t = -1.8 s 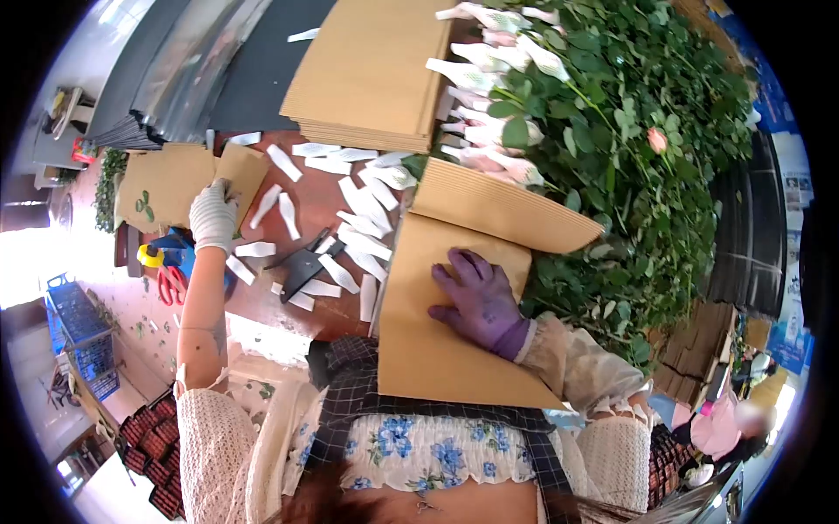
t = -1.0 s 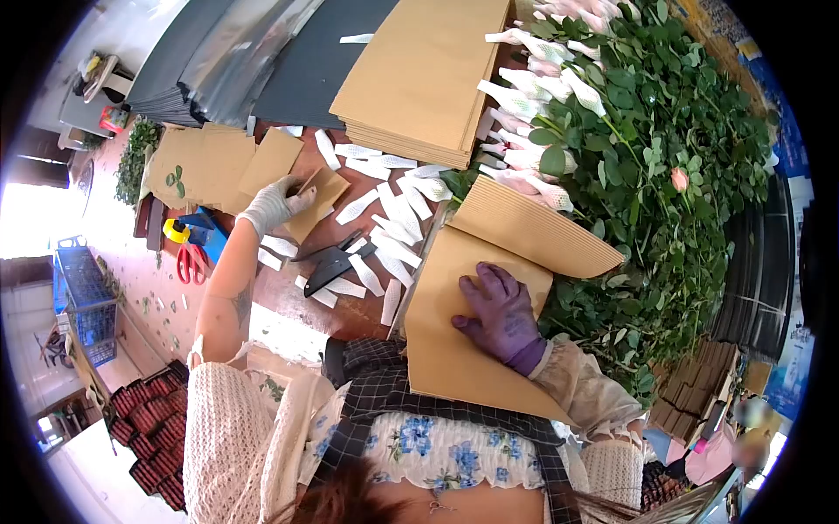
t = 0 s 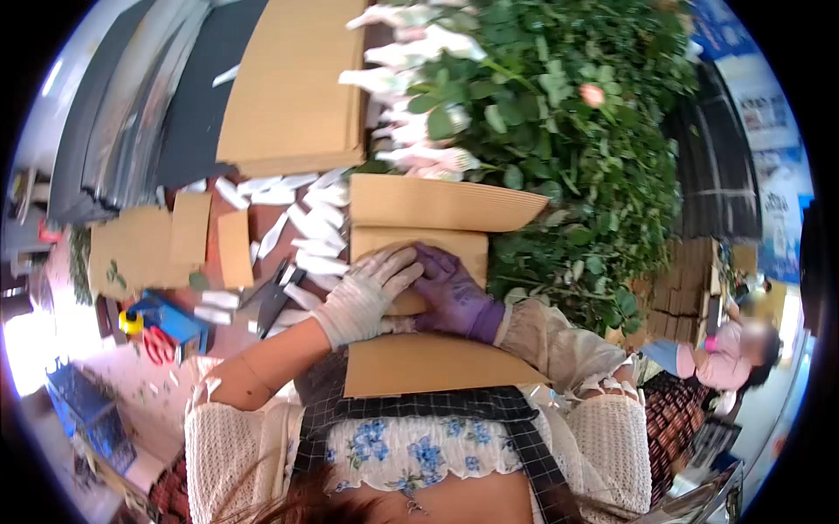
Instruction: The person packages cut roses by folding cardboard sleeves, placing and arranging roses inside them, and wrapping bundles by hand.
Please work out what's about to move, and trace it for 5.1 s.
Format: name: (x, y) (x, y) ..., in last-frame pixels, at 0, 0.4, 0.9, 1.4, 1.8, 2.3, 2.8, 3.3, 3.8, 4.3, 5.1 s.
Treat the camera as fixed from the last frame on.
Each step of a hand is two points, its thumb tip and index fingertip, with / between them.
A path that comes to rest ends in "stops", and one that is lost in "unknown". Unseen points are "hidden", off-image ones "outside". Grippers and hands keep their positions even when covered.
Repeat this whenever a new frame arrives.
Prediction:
large corrugated cardboard sleeve: (426, 269) (433, 271) (436, 268) (438, 270) (429, 275) (426, 263) (433, 264) (447, 262) (408, 270) (423, 256) (413, 258)
peach rose: (593, 96) (593, 96) (593, 96) hidden (513, 296) (391, 318) (394, 327) (402, 313) stops
peach rose: hidden hidden hidden hidden hidden hidden hidden hidden (514, 251) (390, 299) (383, 308)
left hand: (408, 323)/(413, 268) (402, 318)/(418, 274) (408, 328)/(414, 276) (409, 326)/(411, 279) (402, 291)/(404, 275) (393, 328)/(394, 313) (401, 334)/(397, 321) (425, 334)/(424, 285) (291, 211)/(342, 231) (384, 337)/(393, 323) (391, 327)/(400, 291)
right hand: (411, 318)/(401, 272) (422, 364)/(422, 339) (619, 119)/(620, 110) (793, 239)/(791, 238) (581, 309)/(573, 287) (447, 296)/(439, 287) (584, 41)/(585, 27) (728, 125)/(724, 101) (527, 287)/(523, 265) (426, 314)/(412, 298) (509, 301)/(502, 290)

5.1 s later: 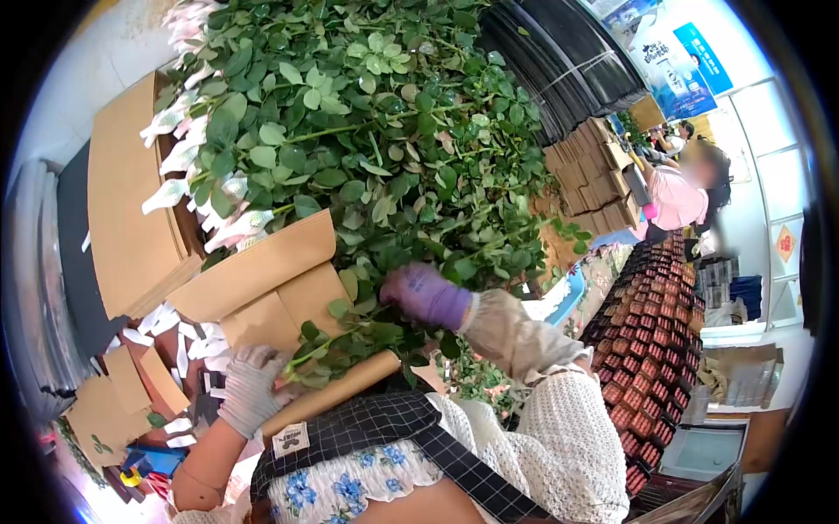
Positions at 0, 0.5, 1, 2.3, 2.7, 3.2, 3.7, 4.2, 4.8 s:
peach rose: hidden hidden hidden hidden hidden hidden (386, 26) (243, 275) (226, 337)
bunch of netted roses: hidden (353, 167) (414, 96) (359, 176) (341, 23) (304, 99) (304, 99) (304, 99) hidden
white foam net cover: hidden hidden hidden hidden hidden hidden (380, 26) (226, 284) (178, 366)
left hand: (296, 390)/(285, 357) (299, 393)/(288, 358) (299, 395)/(288, 356) (356, 219)/(349, 202) outside (276, 140)/(275, 57) (161, 261)/(137, 198) (114, 304)/(230, 237) (133, 354)/(194, 310)
right hand: (398, 306)/(386, 299) (402, 184)/(396, 179) (481, 90)/(476, 69) (475, 222)/(470, 207) (520, 192)/(525, 175) (413, 215)/(415, 202) (602, 149)/(610, 136) (334, 242)/(309, 201) (263, 332)/(216, 297)

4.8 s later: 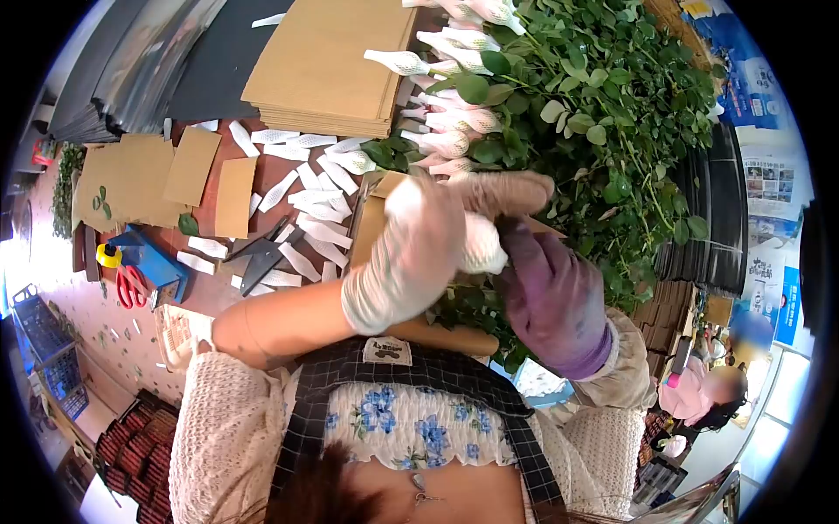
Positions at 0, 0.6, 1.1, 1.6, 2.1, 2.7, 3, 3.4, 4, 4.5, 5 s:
peach rose: (387, 305) (387, 305) (383, 299) (383, 301) (383, 301) (382, 304) (382, 304) (388, 305) (427, 310) (525, 348) (728, 391)
peach rose: (475, 244) (393, 253) (388, 256) (388, 256) (388, 256) (388, 256) (388, 256) (393, 258) (401, 260) (407, 262) (412, 262)
white foam net cover: (465, 238) (316, 223) hidden hidden hidden hidden hidden hidden hidden hidden hidden
left hand: (433, 172)/(529, 208) (346, 250)/(332, 236) (364, 274)/(358, 258) (375, 301)/(381, 288) (385, 293)/(395, 279) (316, 248)/(320, 230) (298, 258)/(292, 237) (393, 294)/(418, 267) (384, 289)/(402, 279) (396, 290)/(411, 279) (403, 295)/(411, 282)
right hand: (501, 268)/(509, 207) (440, 259)/(430, 240) (412, 312)/(417, 304) (406, 309)/(413, 302) (435, 284)/(423, 267) (439, 284)/(408, 259) (442, 286)/(408, 261) (434, 287)/(424, 274) (449, 320)/(440, 307) (535, 345)/(522, 328) (689, 379)/(698, 371)

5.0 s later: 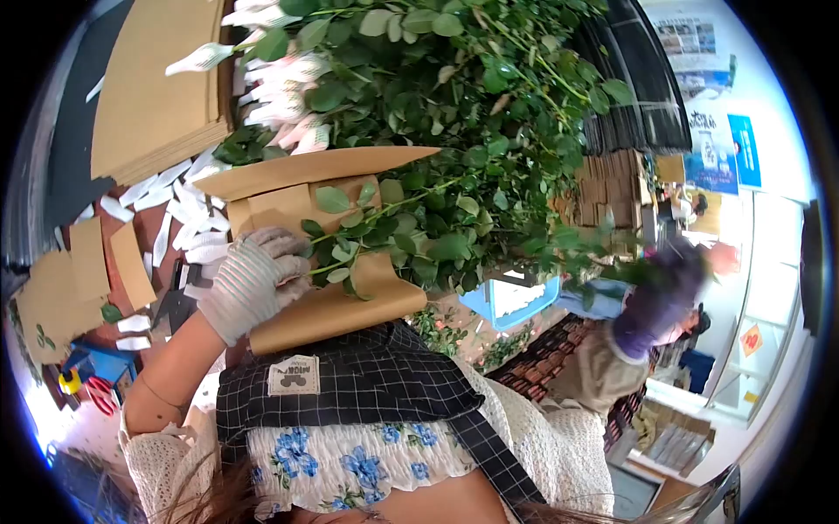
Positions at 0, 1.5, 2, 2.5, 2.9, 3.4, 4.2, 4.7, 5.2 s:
peach rose: (718, 259) (563, 356) (339, 322) (289, 318) (287, 323) (286, 321) hidden hidden hidden
peach rose: (296, 272) hidden (290, 276) (291, 288) (276, 296) (282, 295) hidden hidden hidden
peach rose: (295, 246) hidden (284, 250) (261, 271) (261, 271) (272, 266) (275, 275) (278, 275) (267, 273)
left hand: (300, 284)/(301, 268) (301, 288)/(307, 271) (292, 288)/(300, 261) (283, 330)/(282, 314) (280, 335)/(285, 319) (282, 320)/(286, 291) (293, 311)/(290, 287) (292, 315)/(289, 291) (245, 322)/(239, 286)
right hand: (665, 254)/(673, 243) (566, 375)/(571, 333) (397, 321)/(379, 307) (319, 307)/(315, 297) (322, 299)/(315, 291) (354, 267)/(318, 252) (377, 258)/(352, 240) (464, 217)/(460, 209) outside

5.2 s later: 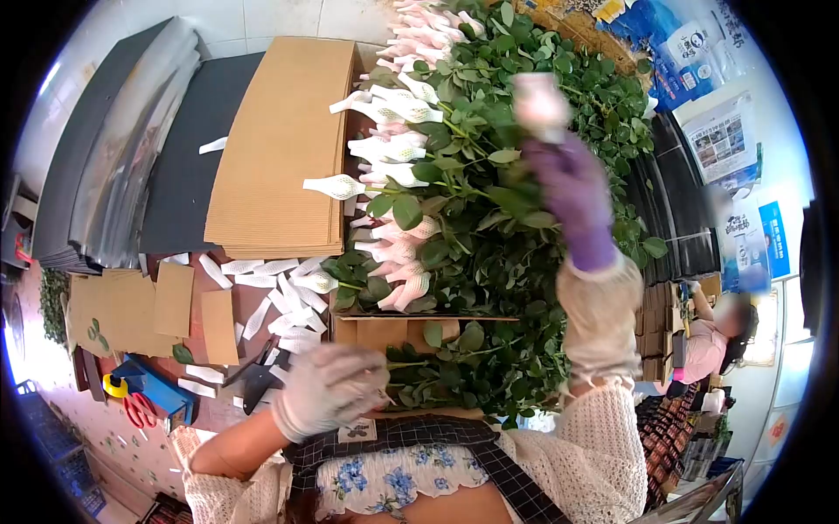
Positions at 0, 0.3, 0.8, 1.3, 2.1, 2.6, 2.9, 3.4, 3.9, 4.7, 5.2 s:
peach rose: hidden (375, 384) (375, 384) (375, 384) (375, 384) hidden hidden hidden hidden (349, 382) (356, 369)
peach rose: (375, 367) (375, 365) (375, 365) (375, 365) (375, 365) (375, 365) (375, 365) (375, 365) (375, 365) (361, 359) (367, 352)
rose with white net cover: (539, 105) (552, 164) (746, 183) (780, 306) (545, 241) (505, 169) (482, 134) stops
peach rose: hidden hidden hidden hidden hidden hidden hidden (705, 294) (455, 365) (464, 312) (404, 339)
white foam net cover: hidden hidden hidden hidden hidden hidden hidden (705, 291) (449, 361) (259, 347) (259, 347)
left hand: (374, 397)/(379, 373) (438, 157)/(437, 121) (513, 225)/(483, 219) (452, 195)/(467, 153) (308, 232)/(303, 216) (432, 406)/(434, 378) (413, 408)/(419, 378) (401, 416)/(406, 385) (420, 337)/(478, 339) (341, 390)/(353, 366) (343, 377)/(333, 363)
right hand: (525, 144)/(518, 133) (556, 208)/(559, 182) (711, 192)/(705, 169) (740, 262)/(746, 259) (598, 317)/(595, 287) (628, 242)/(648, 198) (545, 313)/(539, 304) (668, 323)/(676, 311) (509, 360)/(503, 345) (513, 356)/(514, 331) (417, 405)/(418, 397)

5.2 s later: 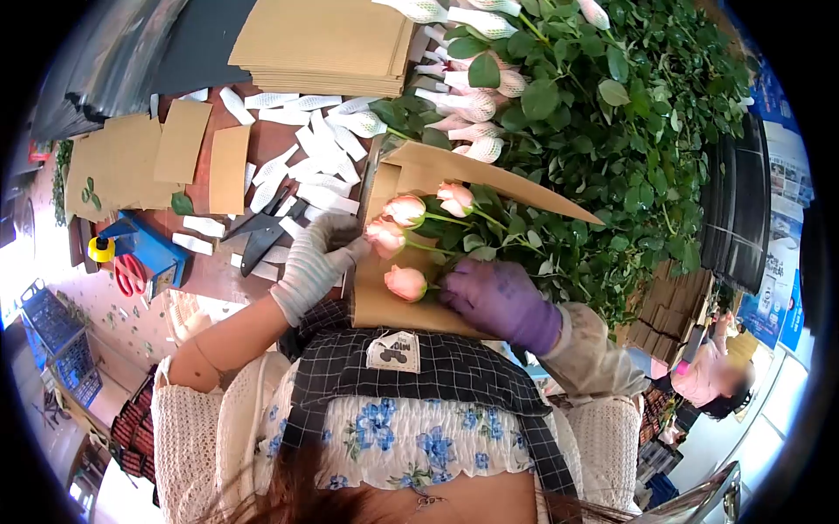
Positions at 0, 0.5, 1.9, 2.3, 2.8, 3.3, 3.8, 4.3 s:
peach rose: (384, 237) (391, 251) (402, 271) hidden hidden hidden hidden hidden
peach rose: (405, 210) (405, 210) (415, 245) (429, 246) (414, 243) hidden hidden hidden
peach rose: (455, 199) (455, 199) (455, 199) (477, 224) (641, 338) (445, 219) hidden hidden
left hand: (366, 245)/(358, 225) (374, 259)/(369, 240) (404, 289)/(417, 253) (418, 281)/(425, 240) (403, 278)/(407, 246) (413, 273)/(428, 242) stops
right hand: (448, 301)/(452, 290) (441, 301)/(440, 291) (451, 268)/(435, 242) (499, 257)/(503, 232) (634, 351)/(646, 319) (467, 242)/(448, 217) (566, 264)/(559, 247) (584, 291)/(587, 268)

